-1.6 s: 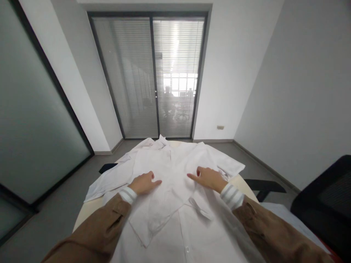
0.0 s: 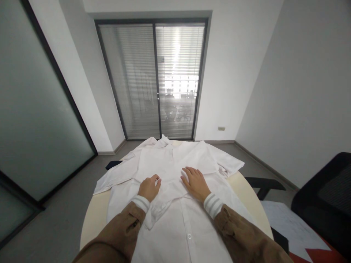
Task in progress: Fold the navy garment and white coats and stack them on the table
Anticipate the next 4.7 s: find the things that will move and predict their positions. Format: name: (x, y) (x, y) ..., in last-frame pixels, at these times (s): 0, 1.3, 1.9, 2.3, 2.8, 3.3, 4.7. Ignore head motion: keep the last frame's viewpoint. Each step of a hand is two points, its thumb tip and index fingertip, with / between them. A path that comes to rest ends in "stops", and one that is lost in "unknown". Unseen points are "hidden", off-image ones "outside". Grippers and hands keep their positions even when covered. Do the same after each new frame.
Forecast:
left hand: (159, 180)/(158, 181) (153, 187)/(152, 189) (151, 194)/(149, 196) (150, 196)/(148, 198) (153, 188)/(150, 190) (152, 190)/(150, 194) (152, 191)/(149, 194)
right hand: (183, 177)/(183, 170) (204, 152)/(206, 155) (199, 154)/(204, 156) (199, 155)/(201, 155) (204, 147)/(207, 146) (201, 150)/(204, 150) (202, 150)/(204, 152)

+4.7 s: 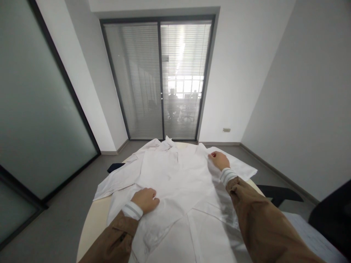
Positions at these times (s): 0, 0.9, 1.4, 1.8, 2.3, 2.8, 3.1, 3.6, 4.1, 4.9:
left hand: (155, 199)/(153, 203) (157, 197)/(153, 201) (155, 200)/(149, 201) (140, 169)/(140, 174) (146, 166)/(145, 172) (146, 169)/(144, 175) (147, 172)/(144, 175) (144, 169)/(141, 177) (142, 169)/(140, 175) (154, 163)/(151, 156)
right hand: (209, 155)/(211, 157) (215, 158)/(217, 159) (220, 186)/(223, 187) (215, 192)/(213, 189) (207, 189)/(210, 189) (225, 193)/(231, 199) (232, 206)/(236, 209) (237, 207)/(238, 207) (234, 202)/(234, 205) (222, 186)/(224, 185)

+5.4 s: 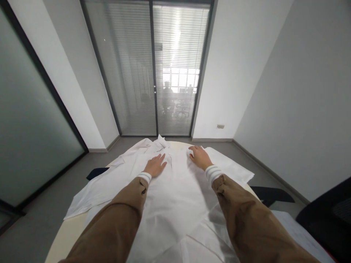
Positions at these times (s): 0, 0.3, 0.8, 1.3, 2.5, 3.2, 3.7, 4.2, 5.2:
white coat: (175, 216) (174, 210) (174, 210) (174, 216) (173, 216) (171, 216) (170, 216) (167, 221) (163, 216)
left hand: (165, 164)/(165, 156) (166, 165)/(167, 160) (162, 159)/(162, 154) (167, 159)/(165, 150) (161, 158)/(161, 155) (167, 165)/(171, 163) (167, 172)/(168, 166) (139, 178)/(135, 167) (135, 180)/(138, 171)
right hand: (191, 154)/(189, 149) (180, 150)/(183, 146) (184, 151)/(180, 150) (184, 153)/(181, 154) (188, 154)/(183, 156) (180, 163)/(180, 156) (168, 175)/(169, 167) (179, 177)/(177, 175) (181, 170)/(175, 165)

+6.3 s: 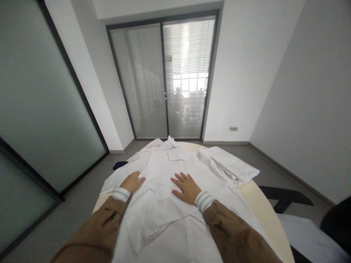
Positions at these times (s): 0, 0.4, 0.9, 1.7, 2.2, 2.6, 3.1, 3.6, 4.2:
white coat: (173, 206) (178, 207) (185, 205) (188, 208) (189, 206) (187, 203) (189, 209) (189, 212) (184, 207)
left hand: (144, 178)/(141, 178) (165, 174)/(164, 169) (182, 179)/(180, 176) (182, 195)/(180, 201) (181, 220)/(186, 219) (182, 220)/(185, 219) (180, 235)/(186, 233) outside (163, 181)/(162, 175)

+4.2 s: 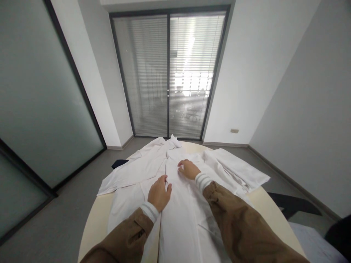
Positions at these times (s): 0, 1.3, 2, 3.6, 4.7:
white coat: (190, 214) (186, 211) (186, 204) (191, 212) (199, 229)
left hand: (169, 184)/(167, 177) (165, 191)/(172, 180) (176, 194)/(178, 181) (180, 207)/(190, 197) (193, 208)/(202, 206)
right hand: (180, 169)/(179, 167) (170, 165)/(168, 157) (172, 164)/(170, 158) (191, 171)/(191, 167) outside/(224, 249)

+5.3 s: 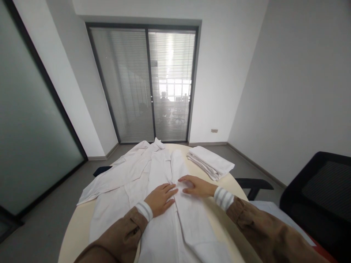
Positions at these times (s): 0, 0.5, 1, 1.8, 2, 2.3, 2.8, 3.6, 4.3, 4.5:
white coat: (175, 212) (174, 208) (173, 205) (175, 202) (175, 203) (175, 204) (176, 203) (173, 197) stops
left hand: (174, 201)/(179, 191) (155, 175)/(155, 169) (155, 161)/(156, 154) (205, 256)/(207, 228) (208, 256)/(203, 238) outside (194, 231)/(188, 228) (172, 234)/(180, 232) (186, 232)/(189, 245) (189, 246)/(189, 258)
right hand: (183, 192)/(179, 183) (188, 175)/(186, 168) (187, 164)/(184, 158) (186, 180)/(184, 174) (187, 183)/(185, 176) (187, 183)/(185, 176) (187, 181)/(185, 179) (181, 204)/(183, 207) (182, 201)/(183, 206) (184, 198)/(185, 205)

